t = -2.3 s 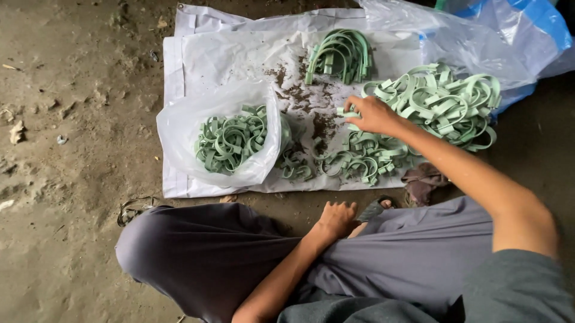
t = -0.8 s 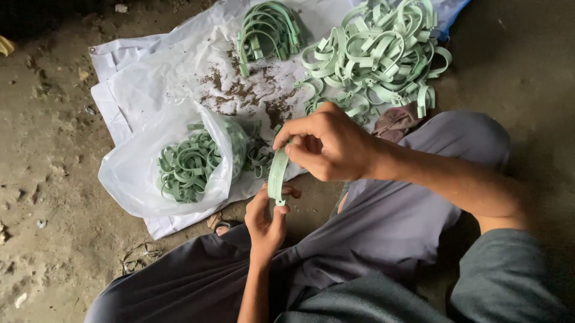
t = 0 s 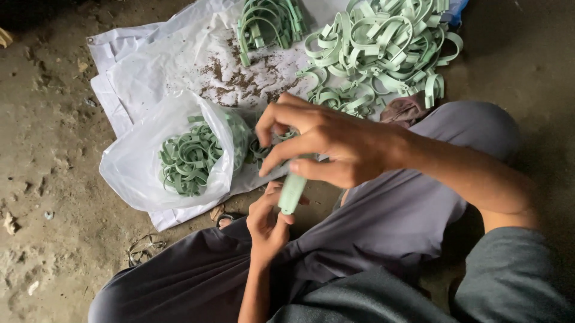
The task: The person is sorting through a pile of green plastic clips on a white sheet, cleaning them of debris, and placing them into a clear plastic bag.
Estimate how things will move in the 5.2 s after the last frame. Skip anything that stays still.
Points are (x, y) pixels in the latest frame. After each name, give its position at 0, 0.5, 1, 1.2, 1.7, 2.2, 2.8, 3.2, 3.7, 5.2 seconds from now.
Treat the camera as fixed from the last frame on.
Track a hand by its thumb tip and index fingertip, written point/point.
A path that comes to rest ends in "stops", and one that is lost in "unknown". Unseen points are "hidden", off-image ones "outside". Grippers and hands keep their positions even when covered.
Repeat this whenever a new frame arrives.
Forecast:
green plastic clip: (292, 190) (262, 161) (256, 148) (255, 149) (262, 134) (280, 160) (260, 171) (250, 150) hidden hidden
left hand: (289, 215)/(295, 201) (285, 196)/(261, 178) (314, 179)/(306, 154) (325, 181)/(326, 161) (276, 169)/(228, 143) (304, 197)/(292, 185) (238, 168)/(258, 167) (243, 158)/(250, 143) (274, 154)/(274, 154) (297, 154)/(299, 152)
right hand: (291, 169)/(269, 178) (279, 141)/(287, 157) (272, 136)/(290, 141) (271, 135)/(285, 142) (282, 129)/(264, 137) (285, 132)/(245, 146) (288, 212)/(228, 147) (277, 185)/(240, 136) (191, 147)/(182, 148) (314, 79)/(320, 80)

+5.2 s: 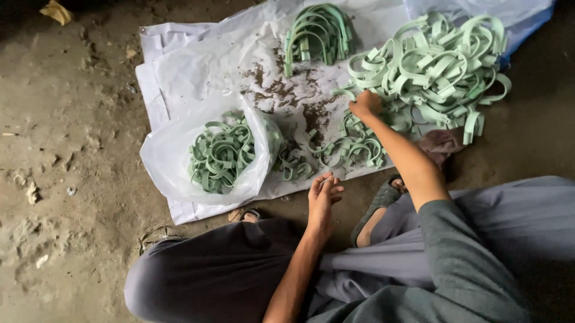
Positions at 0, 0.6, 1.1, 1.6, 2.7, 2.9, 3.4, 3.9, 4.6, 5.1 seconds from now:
green plastic clip: (346, 92) (320, 103) (339, 165) (353, 167) (344, 187) (328, 204) (347, 209) (331, 190) hidden hidden
left hand: (332, 177)/(333, 175) (340, 176)/(328, 167) (347, 189)/(339, 178) (348, 203)/(346, 189) (313, 188)/(324, 178) (307, 181)/(322, 184) (320, 176)/(333, 189) (297, 179)/(313, 167) (227, 151)/(216, 150) (233, 142)/(225, 132)
right hand: (349, 103)/(355, 104) (333, 104)/(333, 97) (344, 171)/(344, 147) (358, 192)/(367, 140) (377, 200)/(363, 174) (365, 222)/(342, 182) (361, 205)/(348, 175) (340, 173)/(331, 184) (496, 124)/(486, 111) (361, 107)/(365, 112)

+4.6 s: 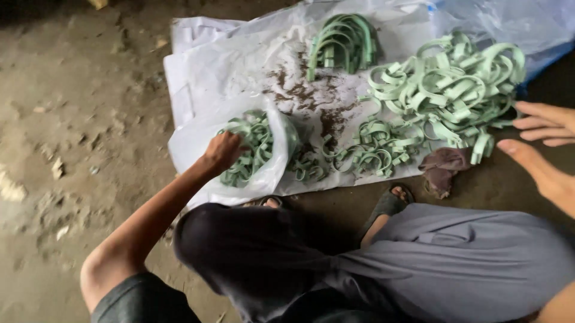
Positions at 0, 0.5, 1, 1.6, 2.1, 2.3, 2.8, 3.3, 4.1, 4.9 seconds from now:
green plastic clip: hidden hidden hidden (370, 168) (358, 181) (348, 173) (302, 129) (245, 121) hidden hidden
left hand: (250, 149)/(240, 148) (256, 141)/(249, 131) (211, 176)/(208, 157) (394, 216)/(380, 202) (374, 224)/(366, 210) (354, 211)/(347, 199) (291, 164)/(303, 152) (325, 161)/(328, 157) (369, 215)/(373, 217) (379, 207)/(371, 183)
right hand: (512, 155)/(503, 142) (380, 119)/(383, 124) (370, 104)/(372, 111) (375, 138)/(378, 138) (353, 164)/(340, 140) (351, 155)/(338, 134) (326, 150)/(326, 131) (244, 126)/(249, 120) (389, 121)/(380, 117) (376, 119)/(383, 116)

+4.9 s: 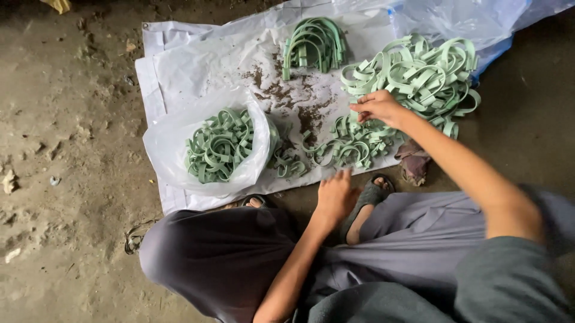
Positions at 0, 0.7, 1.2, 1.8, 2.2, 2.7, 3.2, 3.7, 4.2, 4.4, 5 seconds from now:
green plastic clip: (354, 109) (344, 156) (328, 162) (217, 128) hidden hidden hidden hidden hidden hidden hidden
green plastic clip: hidden hidden hidden hidden hidden hidden (344, 125) (328, 134) (333, 157) (316, 142) (321, 181)
left hand: (361, 192)/(352, 169) (349, 190)/(345, 176) (330, 174)/(335, 172) (333, 171)/(319, 152) (327, 174)/(315, 155) (333, 186)/(320, 173) (334, 182)/(319, 170) (327, 164)/(305, 130) (337, 186)/(336, 172) (284, 163)/(310, 164) (303, 159)/(320, 161)
right hand: (351, 107)/(358, 105) (348, 153)/(349, 158) (348, 183)/(345, 179) (223, 128)/(222, 129) (239, 91)/(225, 93) (349, 125)/(346, 114) (347, 124)/(345, 121) (338, 117)/(331, 117) (344, 137)/(329, 133) (342, 153)/(324, 127) (328, 159)/(308, 157)

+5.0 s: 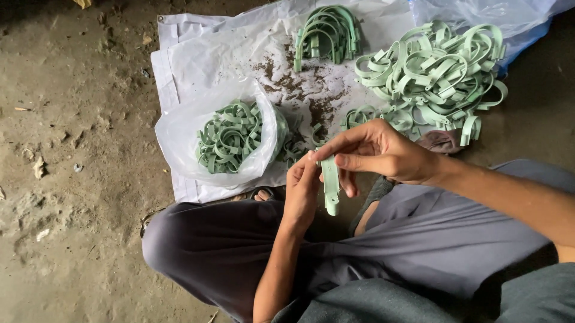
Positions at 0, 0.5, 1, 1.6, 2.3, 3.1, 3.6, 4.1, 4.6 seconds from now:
green plastic clip: (331, 182) (325, 181) (308, 142) (294, 131) hidden hidden hidden hidden hidden
green plastic clip: hidden hidden hidden hidden hidden (336, 144) (328, 115) (358, 158) (358, 162)
left hand: (313, 159)/(332, 161) (275, 163)/(299, 151) (310, 166)/(320, 170) (300, 150)/(306, 152) (277, 152)/(257, 146) (383, 207)/(369, 204) (370, 195)/(352, 186) (363, 203)/(354, 189) (363, 207)/(353, 192)
right hand: (336, 162)/(316, 159) (336, 165)/(317, 154) (328, 162)/(322, 150) (332, 139)/(329, 143) (422, 75)/(416, 77) (335, 148)/(336, 141) (329, 116)/(333, 109) (365, 174)/(365, 171) (369, 195)/(363, 182)

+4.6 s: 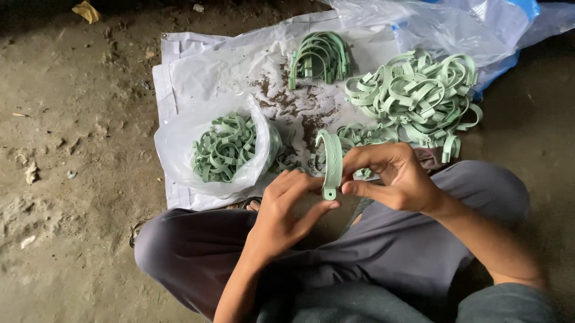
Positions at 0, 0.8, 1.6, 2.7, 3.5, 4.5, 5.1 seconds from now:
green plastic clip: (332, 161) (217, 125) hidden hidden hidden hidden hidden
green plastic clip: hidden hidden hidden (315, 124) (312, 182) hidden hidden
left hand: (335, 201)/(327, 188) (230, 147)/(229, 154) (257, 151)/(240, 141) (316, 165)/(307, 155) (283, 177)/(284, 166) (279, 161)/(280, 157) (248, 133)/(236, 125)
right hand: (341, 191)/(336, 178) (371, 146)/(373, 132) (343, 158)/(337, 146) (317, 142)/(316, 138) (339, 167)/(334, 185) (261, 116)/(258, 111) (344, 149)/(346, 144)

